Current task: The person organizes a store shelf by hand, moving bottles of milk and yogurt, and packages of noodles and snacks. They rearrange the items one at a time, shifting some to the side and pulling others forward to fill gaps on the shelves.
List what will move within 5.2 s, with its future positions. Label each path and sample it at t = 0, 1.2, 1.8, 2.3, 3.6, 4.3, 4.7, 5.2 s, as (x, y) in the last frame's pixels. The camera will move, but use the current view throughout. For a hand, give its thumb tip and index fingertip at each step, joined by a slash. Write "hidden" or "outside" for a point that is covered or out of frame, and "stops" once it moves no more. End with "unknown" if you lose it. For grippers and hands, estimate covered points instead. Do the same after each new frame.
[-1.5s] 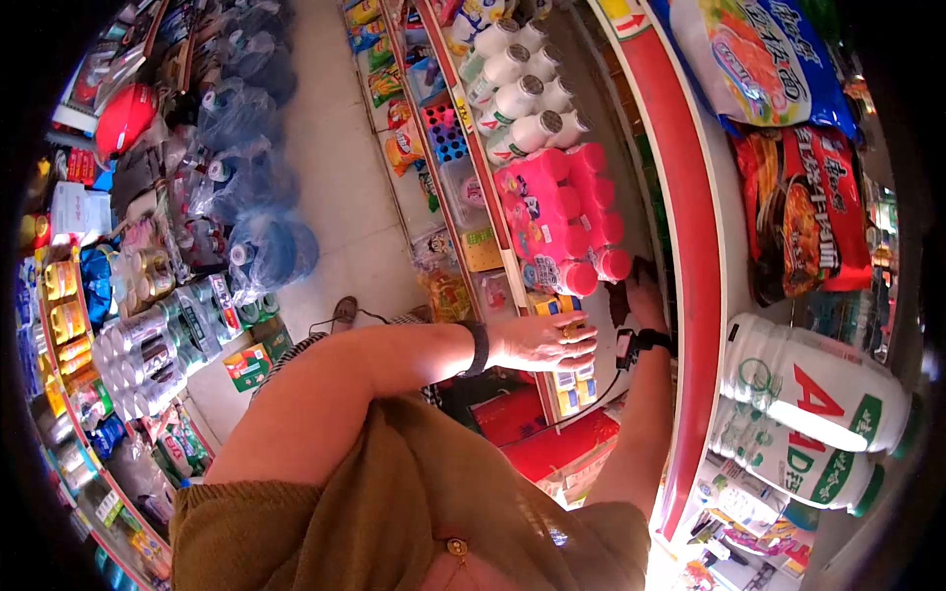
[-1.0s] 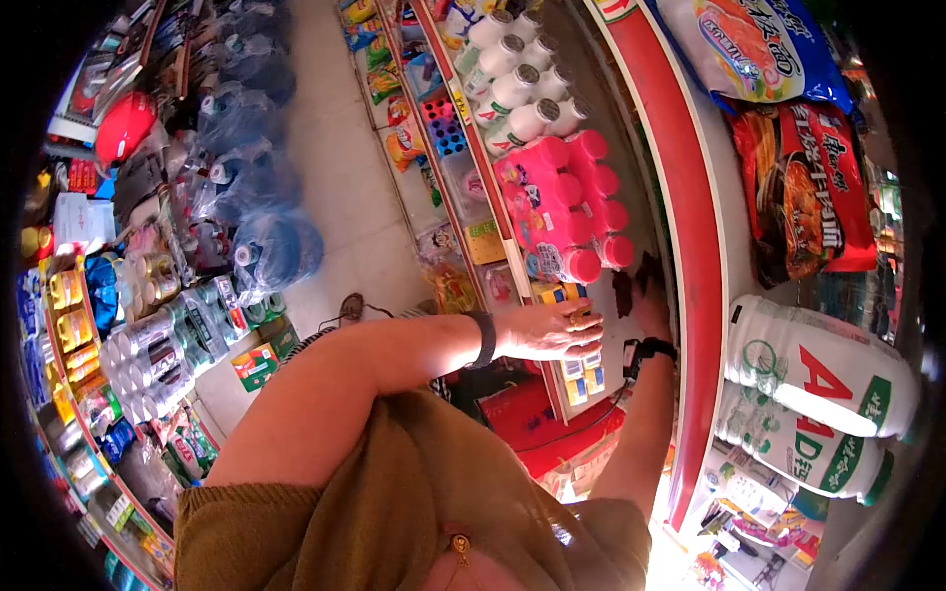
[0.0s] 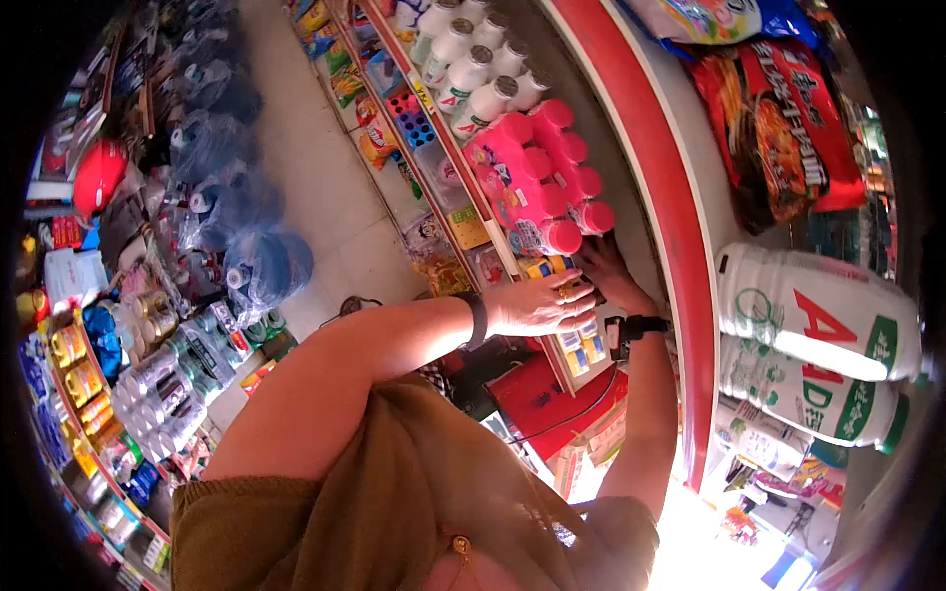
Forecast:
yellow and blue drink carton multipack: (566, 318) (521, 358) (479, 294) (473, 300) (478, 298) (478, 298) (477, 295) (474, 290)
dark brown cleaning cloth: (594, 251) (589, 302) (582, 304) hidden hidden (560, 288) (592, 297) (586, 350)
left hand: (562, 313)/(590, 306) (515, 359)/(555, 354) (467, 284)/(508, 278) (466, 288)/(493, 284) (459, 289)/(501, 276) (463, 291)/(519, 289) (459, 287)/(513, 283) (462, 279)/(501, 274)
right hand: (590, 264)/(582, 237) (582, 324)/(595, 297) (606, 317)/(621, 307) (554, 258)/(565, 244) (575, 237)/(585, 225) (518, 301)/(525, 289) (571, 282)/(575, 273) (554, 365)/(555, 354)

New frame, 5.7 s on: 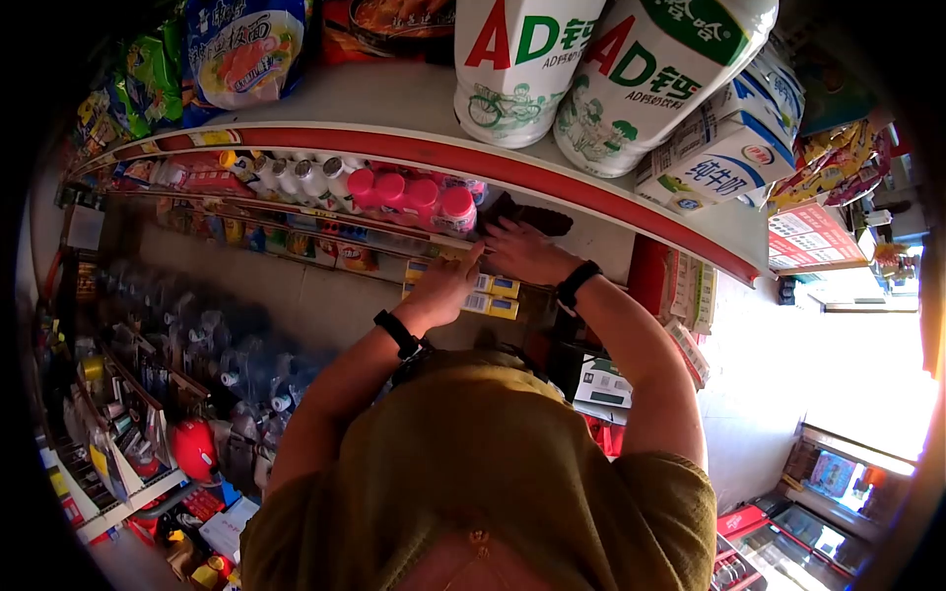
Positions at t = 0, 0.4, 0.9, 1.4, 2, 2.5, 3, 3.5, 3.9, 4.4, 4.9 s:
dark brown cleaning cloth: (525, 219) (550, 230) (522, 221) (556, 210) (572, 225) (585, 238) (541, 201) (540, 128) (528, 134) (530, 126) (539, 181)
left hand: (451, 291)/(468, 263) (455, 290)/(471, 267) (455, 287)/(469, 265) (457, 288)/(470, 265) (458, 292)/(473, 268) (458, 290)/(471, 271) (459, 297)/(470, 271) (470, 284)/(476, 259) (477, 280)/(476, 250) (479, 281)/(483, 253) (467, 293)/(477, 264)
right hand: (503, 260)/(493, 250) (535, 266)/(528, 254) (513, 254)/(505, 236) (532, 220)/(529, 203) (589, 176)/(593, 158) (575, 258)/(573, 231) (522, 229)/(516, 199) (511, 134)/(507, 121) (514, 162)/(508, 148) (512, 143)/(506, 129) (520, 214)/(514, 184)

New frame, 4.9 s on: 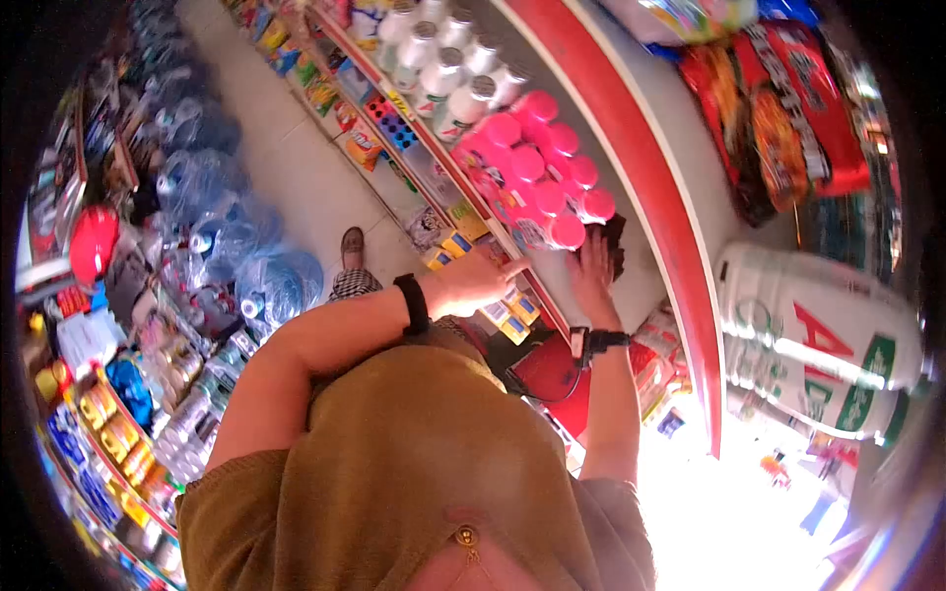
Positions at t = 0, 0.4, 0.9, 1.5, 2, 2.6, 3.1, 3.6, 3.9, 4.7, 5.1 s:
yellow and blue drink carton multipack: (483, 287) (487, 290) (574, 335) (601, 310) (618, 293) stops
dark brown cleaning cloth: (606, 244) (609, 332) (603, 350) (579, 430) (605, 386) (595, 319) (608, 339) (608, 336) (602, 332) (611, 340) (609, 343)
left hand: (483, 290)/(508, 271) (478, 290)/(500, 278) (552, 340)/(588, 304) (638, 298)/(656, 286) (597, 396)/(621, 380) (568, 345)/(583, 335) (581, 360)/(594, 355) (584, 364)/(596, 358) (573, 354)/(586, 345) (586, 370)/(607, 358) (580, 370)/(598, 362)
right hand: (569, 255)/(584, 228) (569, 338)/(585, 318) (595, 367)/(606, 345) (568, 441)/(593, 430) (584, 409)/(620, 391) (581, 369)/(599, 365) (584, 360)/(588, 351) (577, 355)/(576, 340) (568, 363)/(563, 349) (552, 381)/(548, 368) (551, 386)/(548, 373)

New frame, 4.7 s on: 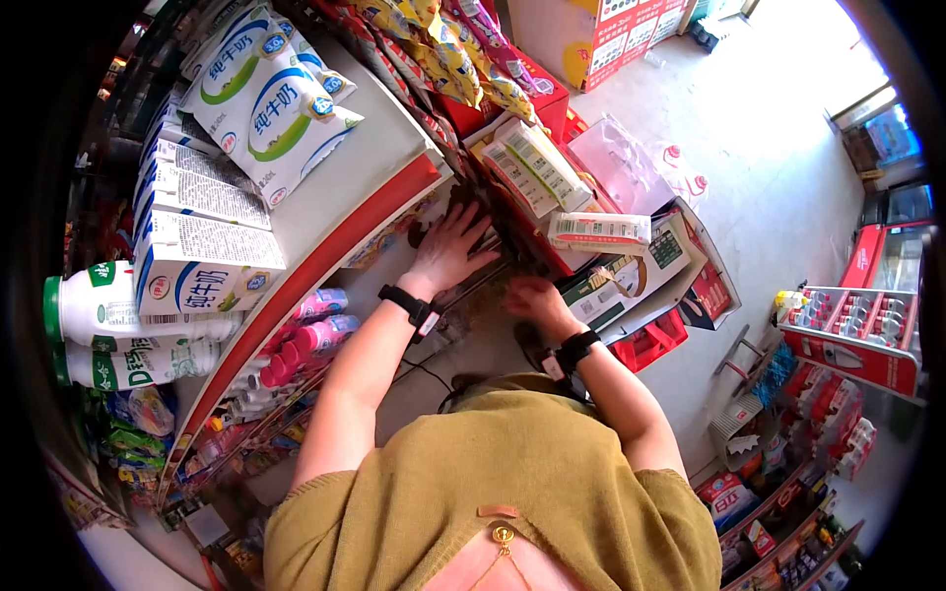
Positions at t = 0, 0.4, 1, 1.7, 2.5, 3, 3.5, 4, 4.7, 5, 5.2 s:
dark brown cleaning cloth: (451, 225) (452, 229) (441, 233) (423, 271) (387, 312) (414, 290) (430, 275) (428, 278) (469, 251) (481, 247) (449, 269)
left hand: (488, 253)/(483, 219) (485, 264)/(486, 232) (477, 262)/(480, 239) (433, 292)/(433, 269) (321, 380)/(316, 369) (333, 379)/(334, 371) (380, 329)/(381, 316) stops
right hand: (516, 282)/(510, 279) (525, 282)/(518, 278) (516, 287)/(510, 282) (489, 294)/(483, 280) (388, 315)/(389, 307) (408, 302)/(409, 295) (427, 283)/(426, 277) (428, 281)/(431, 276) (464, 254)/(469, 250) (470, 256)/(473, 251) (460, 263)/(462, 257)

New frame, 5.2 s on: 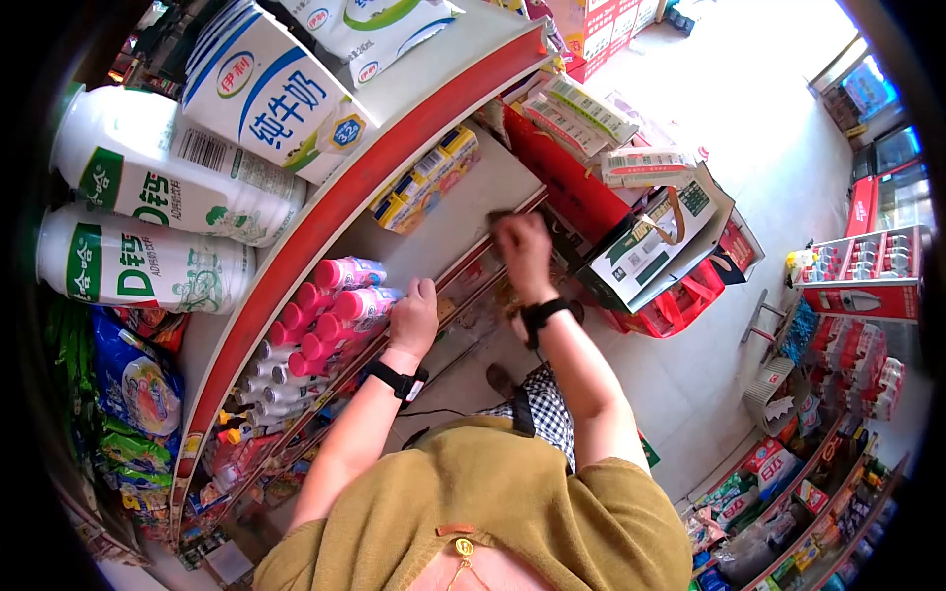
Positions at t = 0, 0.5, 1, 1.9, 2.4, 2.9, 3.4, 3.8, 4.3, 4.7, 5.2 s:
dark brown cleaning cloth: (501, 223) (524, 200) (535, 194) (512, 236) (496, 252) (525, 223) (535, 216) (474, 271) (472, 289) (423, 232) (503, 183)
right hand: (511, 216)/(513, 209) (517, 209)/(520, 201) (530, 193)/(533, 187) (496, 235)/(494, 229) (501, 232)/(498, 226) (518, 216)/(513, 211) (533, 204)/(527, 201) (481, 254)/(477, 247) (478, 280)/(483, 273) (430, 260)/(424, 244) (502, 204)/(501, 200)

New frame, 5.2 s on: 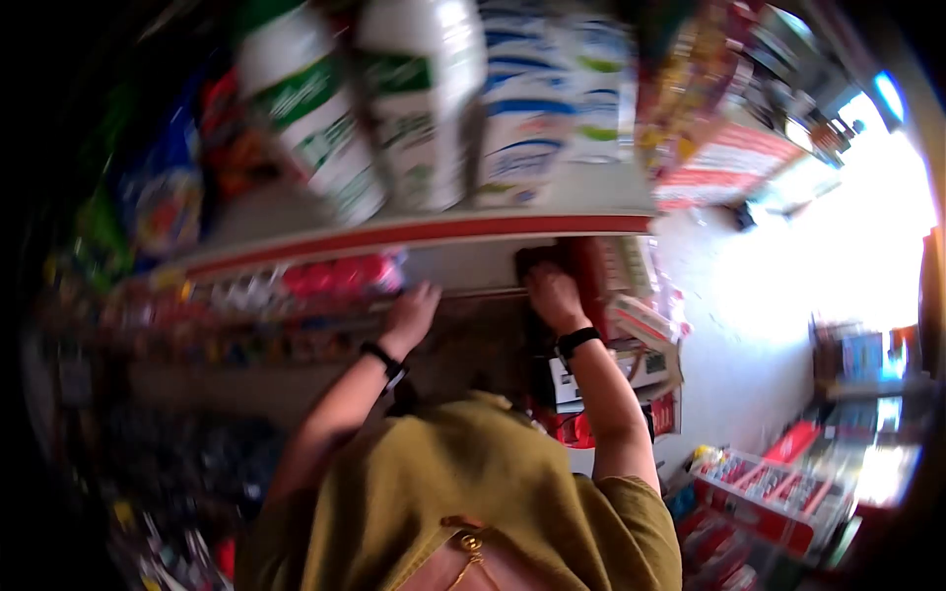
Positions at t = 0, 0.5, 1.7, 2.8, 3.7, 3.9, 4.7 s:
dark brown cleaning cloth: (538, 263) (418, 308) (402, 302) (426, 300) (386, 304) (375, 307) (316, 322)
left hand: (427, 298)/(433, 291) (415, 321)/(409, 301) (399, 315)/(399, 299) (418, 314)/(419, 294) (389, 318)/(392, 296) (368, 323)/(377, 298) (311, 334)/(325, 306)
right hand: (526, 277)/(527, 274) (434, 309)/(421, 297) (447, 293)/(447, 290) stops

